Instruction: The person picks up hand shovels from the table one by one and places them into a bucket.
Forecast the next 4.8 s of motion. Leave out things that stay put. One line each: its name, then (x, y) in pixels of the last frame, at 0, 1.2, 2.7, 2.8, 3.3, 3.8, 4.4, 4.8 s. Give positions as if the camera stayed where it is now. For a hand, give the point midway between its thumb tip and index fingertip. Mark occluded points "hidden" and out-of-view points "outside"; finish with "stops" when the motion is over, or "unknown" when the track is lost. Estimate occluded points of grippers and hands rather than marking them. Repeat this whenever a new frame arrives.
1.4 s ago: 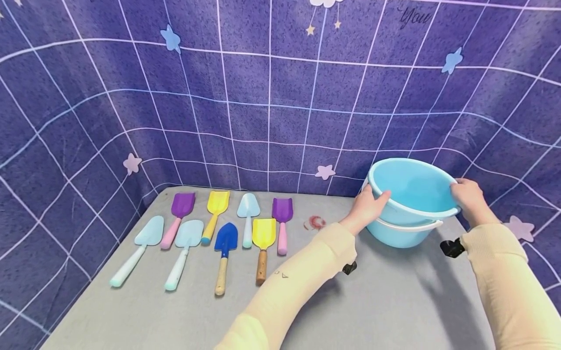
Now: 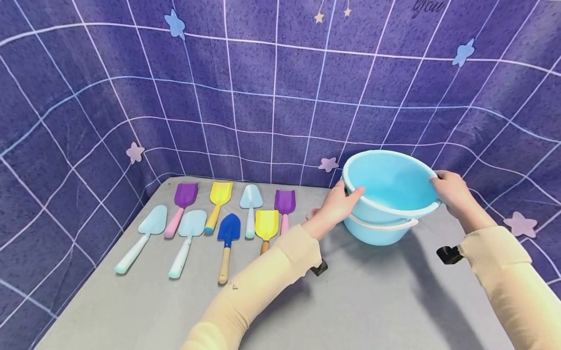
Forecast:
light blue plastic bucket: (387, 197) (362, 215) (350, 234) stops
left hand: (348, 181) (321, 198) (305, 218) stops
right hand: (426, 175) (401, 197) (390, 213) (389, 212) (379, 198) (368, 197) (381, 209) (383, 207)

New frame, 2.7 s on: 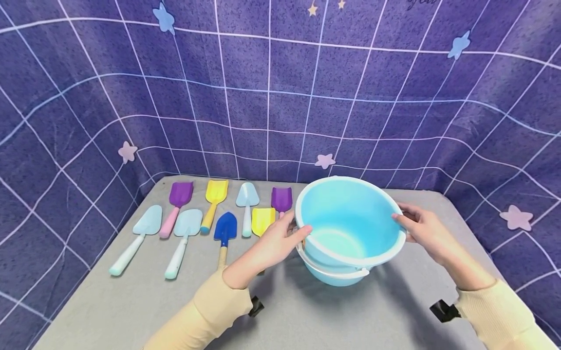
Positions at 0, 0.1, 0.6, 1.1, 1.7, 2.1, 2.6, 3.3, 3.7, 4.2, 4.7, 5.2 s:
left hand: (301, 216) (301, 216) (300, 217) (300, 217) (300, 217) (300, 216) (266, 211) (260, 244) (260, 251) (259, 250) (257, 252) (252, 246)
right hand: (387, 209) (386, 208) (376, 194) (365, 193) (377, 205) stops

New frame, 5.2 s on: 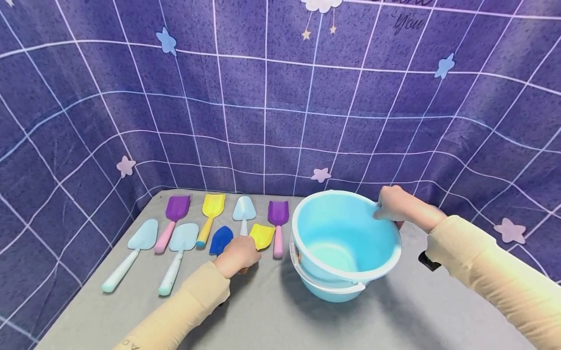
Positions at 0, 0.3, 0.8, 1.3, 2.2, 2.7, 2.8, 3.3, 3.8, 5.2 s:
yellow shovel with wooden handle: (255, 246) (252, 242) (250, 234) (244, 215) (254, 192) (280, 195) (285, 197) (303, 203) (315, 214) (323, 248)
left hand: (248, 258) (242, 251) (240, 240) (234, 222) (236, 199) (260, 201) (266, 202) (285, 208) (299, 216) (313, 245)

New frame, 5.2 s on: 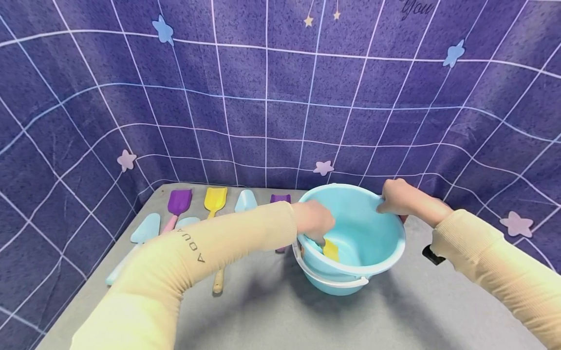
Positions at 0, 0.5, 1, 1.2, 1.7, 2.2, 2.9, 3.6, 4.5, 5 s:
left hand: (315, 240) (314, 240) (312, 239) (311, 240) (317, 238) (322, 226) (322, 199) (305, 178) (279, 188) (275, 202)

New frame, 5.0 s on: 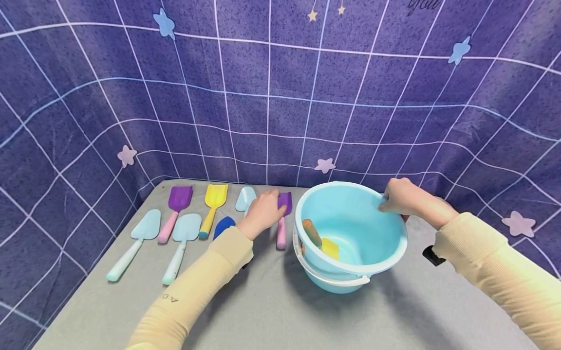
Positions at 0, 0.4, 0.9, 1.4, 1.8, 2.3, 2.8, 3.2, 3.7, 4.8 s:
purple shovel with pink handle: (282, 218) (282, 218) (281, 218) (280, 217) (280, 218) (276, 215) (273, 209) (270, 206) (264, 198) (268, 183)
left hand: (277, 200) (274, 214) (277, 229) (276, 234) (276, 232) (270, 222) (265, 215) (258, 210) (253, 202) (255, 183)

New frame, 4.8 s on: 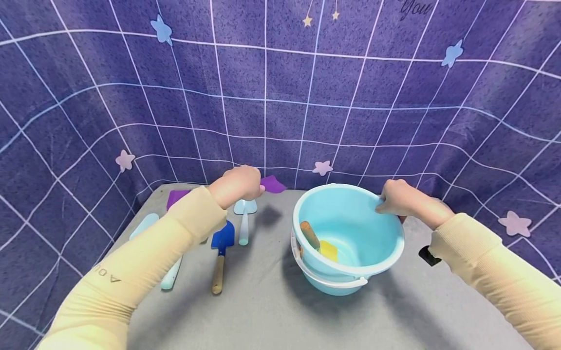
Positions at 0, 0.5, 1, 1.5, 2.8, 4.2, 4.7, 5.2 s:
purple shovel with pink handle: (262, 186) (264, 177) (278, 171) (296, 173) (326, 223) (333, 247) (336, 252) (336, 254)
left hand: (253, 186) (254, 180) (265, 175) (284, 173) (317, 216) (324, 241) (327, 246) (331, 251)

